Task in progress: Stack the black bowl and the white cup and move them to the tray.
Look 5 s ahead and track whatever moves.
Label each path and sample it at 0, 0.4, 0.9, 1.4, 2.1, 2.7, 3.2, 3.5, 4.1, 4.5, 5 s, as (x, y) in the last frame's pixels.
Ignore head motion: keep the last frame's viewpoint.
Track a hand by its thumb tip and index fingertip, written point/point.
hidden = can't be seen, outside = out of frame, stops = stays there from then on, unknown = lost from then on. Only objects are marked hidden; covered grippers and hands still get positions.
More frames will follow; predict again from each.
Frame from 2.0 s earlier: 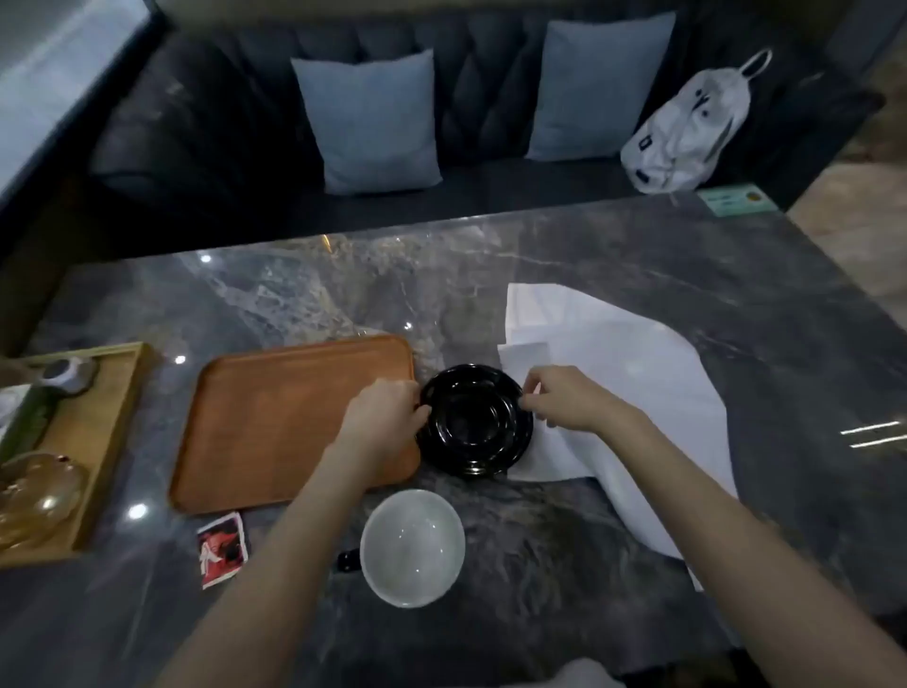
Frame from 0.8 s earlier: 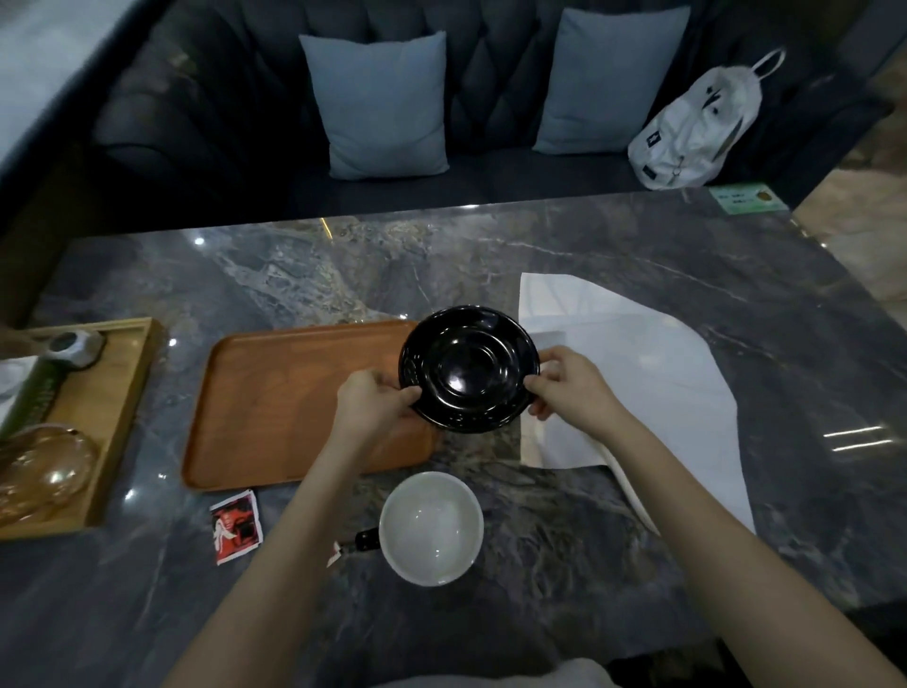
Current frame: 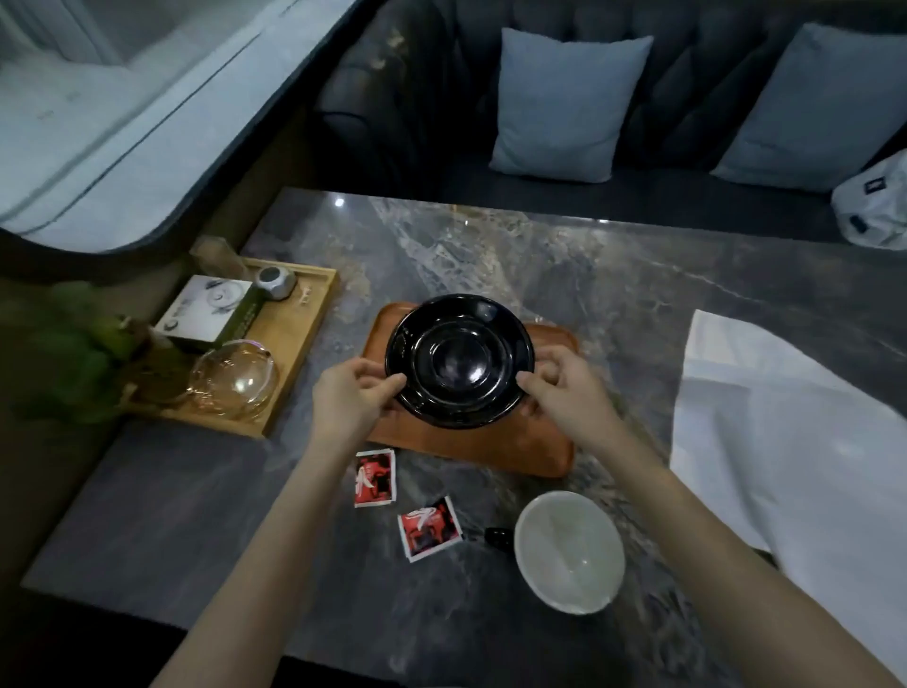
glossy black shallow bowl: (459, 360) (412, 369) stops
white cup with black exterior: (568, 552) (568, 552) (568, 552) (568, 552) (568, 552) (568, 552) (538, 468) (470, 394) (414, 354) (407, 353) (404, 350)
left hand: (401, 378)/(390, 381) (359, 383)/(352, 383) (363, 377)/(356, 379) (364, 374)/(353, 380) (471, 478)/(471, 458) (495, 552)/(515, 529) (454, 482)/(442, 484) (398, 420)/(410, 411) (363, 381)/(369, 365) (357, 379)/(362, 365) (357, 378)/(359, 364)
right hand: (520, 372)/(522, 356) (460, 378)/(463, 361) (456, 382)/(458, 368) (455, 375)/(460, 364) (596, 479)/(597, 482) (612, 557)/(591, 513) (582, 459)/(564, 429) (515, 381)/(505, 367) (453, 346)/(448, 353) (438, 336)/(437, 333) (432, 329)/(442, 342)

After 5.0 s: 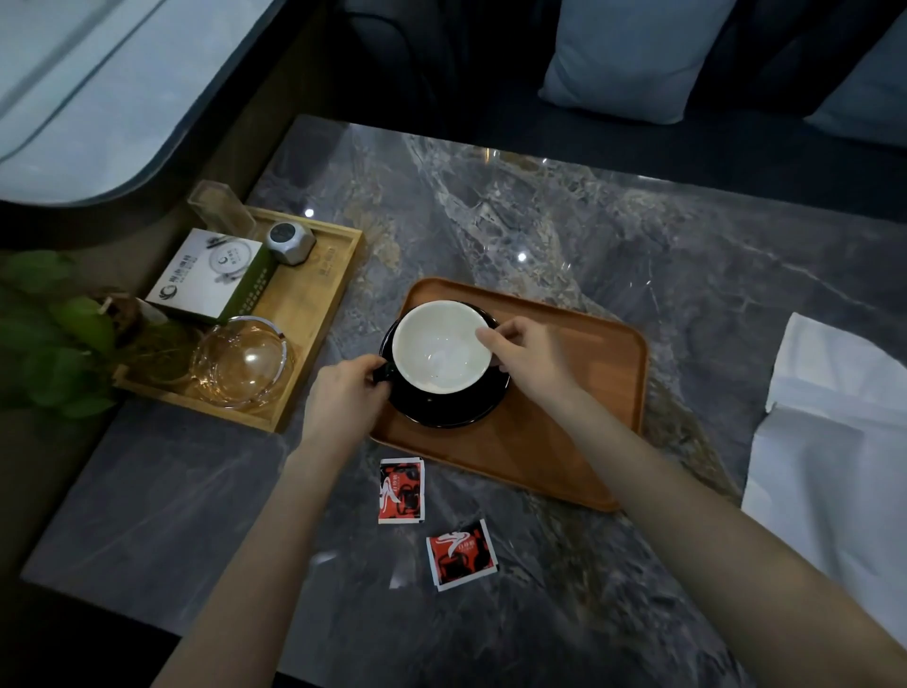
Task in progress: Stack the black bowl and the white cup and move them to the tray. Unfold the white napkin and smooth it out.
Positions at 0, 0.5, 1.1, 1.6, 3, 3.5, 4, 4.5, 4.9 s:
white cloth napkin: (839, 457) (839, 457) (839, 457) (809, 485) (747, 451) (767, 438) (765, 488) (782, 524) (784, 530)
left hand: (385, 378)/(387, 358) (428, 354)/(418, 321) (761, 569)/(778, 509) (775, 592)/(787, 560) outside/(895, 562) (841, 523)/(856, 488) (814, 683)/(819, 644) outside/(771, 658) outside/(781, 643)
right hand: (476, 326)/(487, 342) (595, 360)/(592, 361) (861, 582)/(888, 525) (824, 647)/(827, 583) outside outside outside outside outside

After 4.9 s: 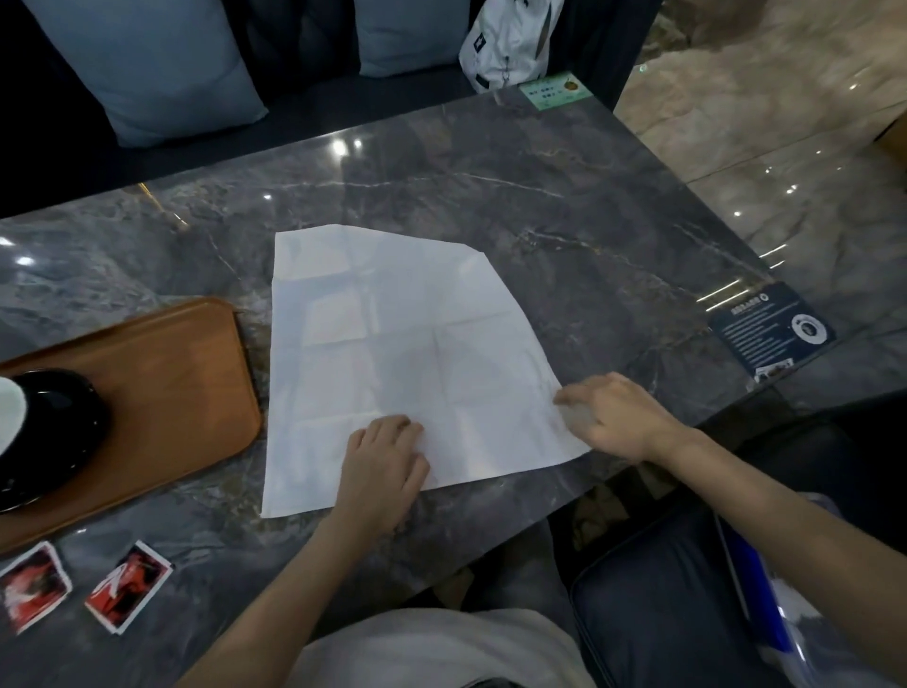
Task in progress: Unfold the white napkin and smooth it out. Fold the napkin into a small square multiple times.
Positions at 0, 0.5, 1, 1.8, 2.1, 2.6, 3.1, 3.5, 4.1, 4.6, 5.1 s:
white cloth napkin: (412, 363) (409, 355) (389, 349) (424, 309) (417, 330) (416, 337) (416, 337) (416, 337) (416, 337) (416, 337) (420, 345)
left hand: (416, 456)/(414, 438) (433, 407)/(412, 373) (434, 352)/(410, 341) (435, 359)/(411, 341) (444, 363)/(419, 340) (451, 344)/(425, 323) (406, 361)/(378, 344) (429, 398)/(397, 372) (393, 355)/(389, 361) (346, 261)/(344, 241) (359, 258)/(356, 240)
right hand: (568, 410)/(553, 398) (519, 321)/(512, 343) (456, 302)/(452, 318) (502, 134)/(488, 137) (500, 200)/(502, 178) (463, 260)/(465, 228) (499, 340)/(503, 311) (457, 391)/(458, 354) (483, 313)/(475, 301) (423, 222)/(411, 200) (416, 232)/(405, 228)

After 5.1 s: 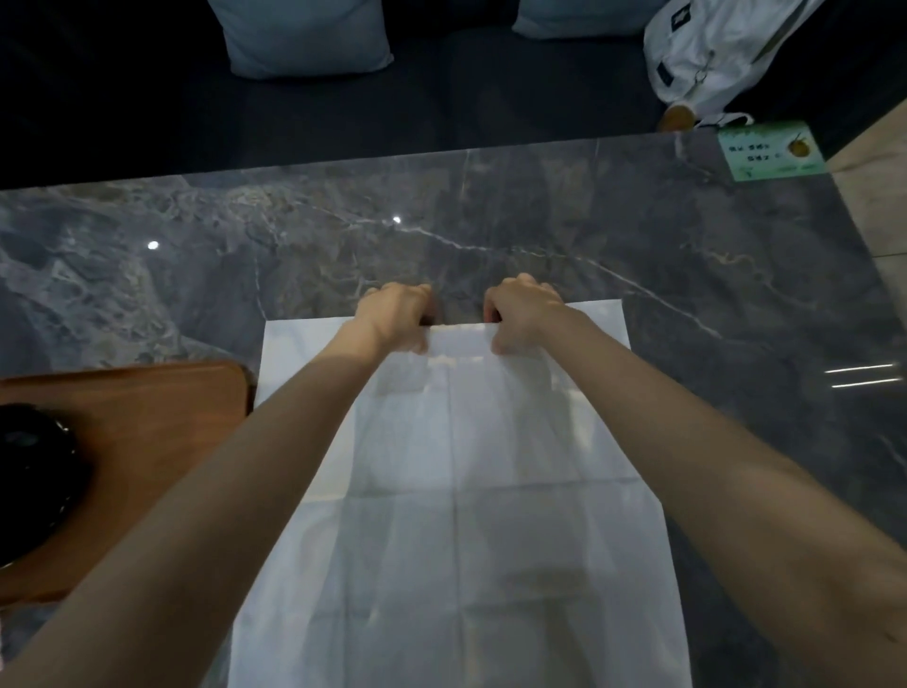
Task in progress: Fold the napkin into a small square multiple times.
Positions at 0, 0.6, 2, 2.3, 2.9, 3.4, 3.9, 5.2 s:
white cloth napkin: (455, 491) (459, 525) (461, 608) (458, 610) (461, 613) (462, 625) (460, 616) (455, 656)
left hand: (418, 347)/(424, 316) (395, 354)/(404, 346) outside outside outside outside outside outside
right hand: (499, 335)/(488, 319) (543, 349)/(528, 346) outside outside outside outside outside (419, 665)/(440, 588)

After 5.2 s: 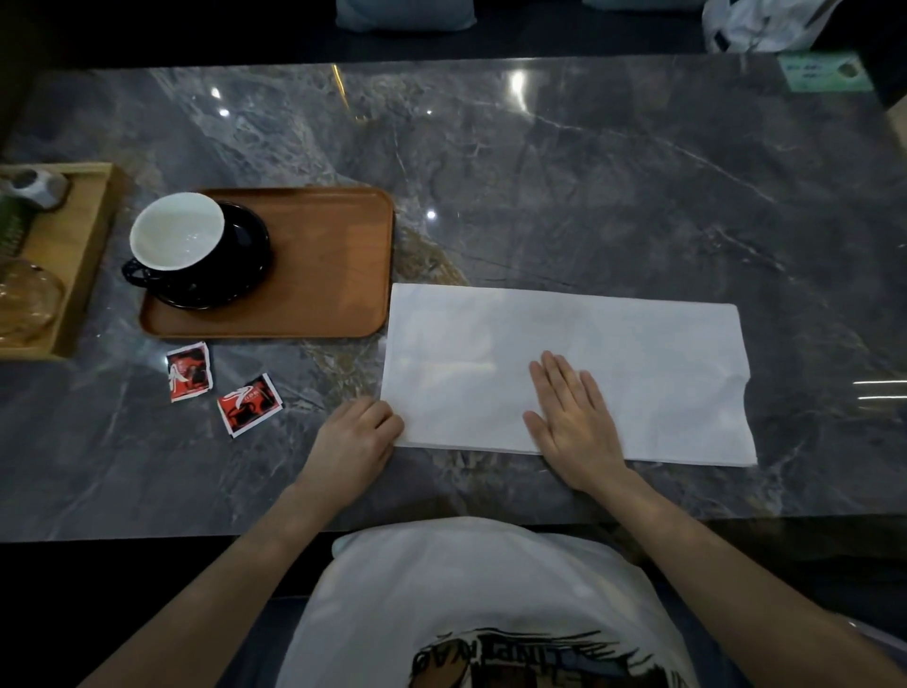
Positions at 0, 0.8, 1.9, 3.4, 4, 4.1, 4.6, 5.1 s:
white cloth napkin: (567, 373) (567, 351) (567, 351) (567, 351) (567, 351) (567, 351) (574, 342) (562, 344)
left hand: (383, 436)/(381, 438) (492, 359)/(494, 331) (462, 331)/(436, 308) (564, 307)/(547, 271) (663, 421)/(653, 414) (665, 416)/(652, 417) (654, 386)/(648, 374) (627, 360)/(597, 329)
right hand: (528, 403)/(539, 366) (543, 347)/(556, 307) (551, 346)/(567, 308) (693, 364)/(706, 329) (744, 418)/(744, 410) (753, 410)/(747, 409) (749, 368)/(741, 372) (706, 327)/(711, 337)

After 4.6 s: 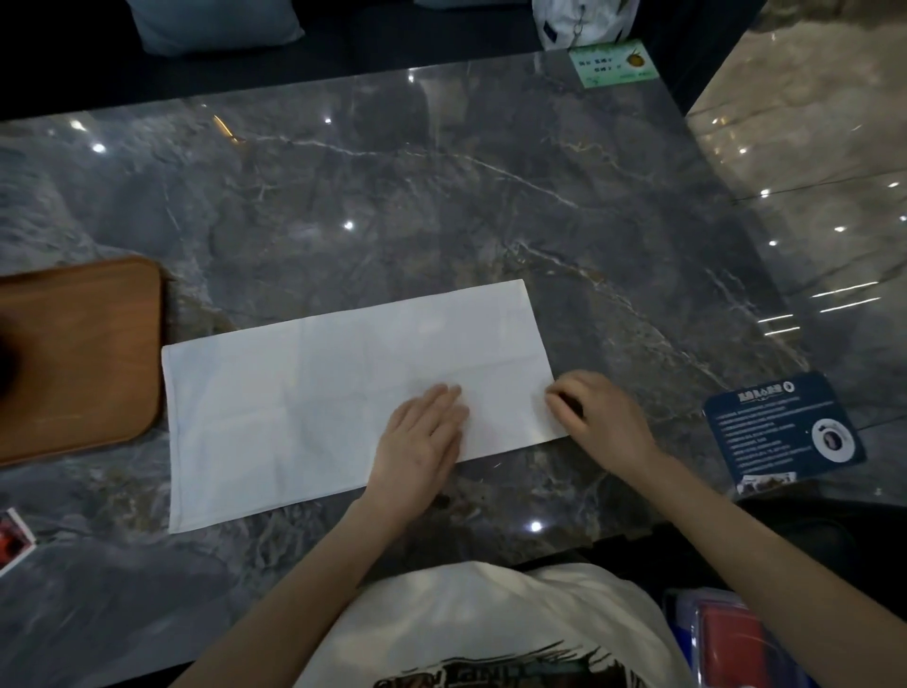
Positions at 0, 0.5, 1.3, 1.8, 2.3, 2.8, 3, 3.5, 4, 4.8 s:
white cloth napkin: (363, 403) (364, 402) (278, 391) (254, 397) (252, 414) (259, 417) (261, 415) (271, 415) stops
left hand: (457, 432)/(460, 414) (434, 405)/(411, 372) (350, 377)/(326, 313) (217, 416)/(224, 373) (179, 486)/(184, 505) (169, 490)/(145, 516) (169, 490)/(148, 486) (235, 399)/(215, 362) (231, 396)/(212, 362) (316, 451)/(316, 396)
right hand: (549, 393)/(550, 395) (515, 352)/(525, 359) (303, 324)/(312, 262) (207, 295)/(206, 283) (166, 341)/(180, 345) (171, 340)/(187, 339) (175, 347)/(179, 336) (199, 384)/(212, 346) (248, 374)/(273, 326) (315, 414)/(348, 356)

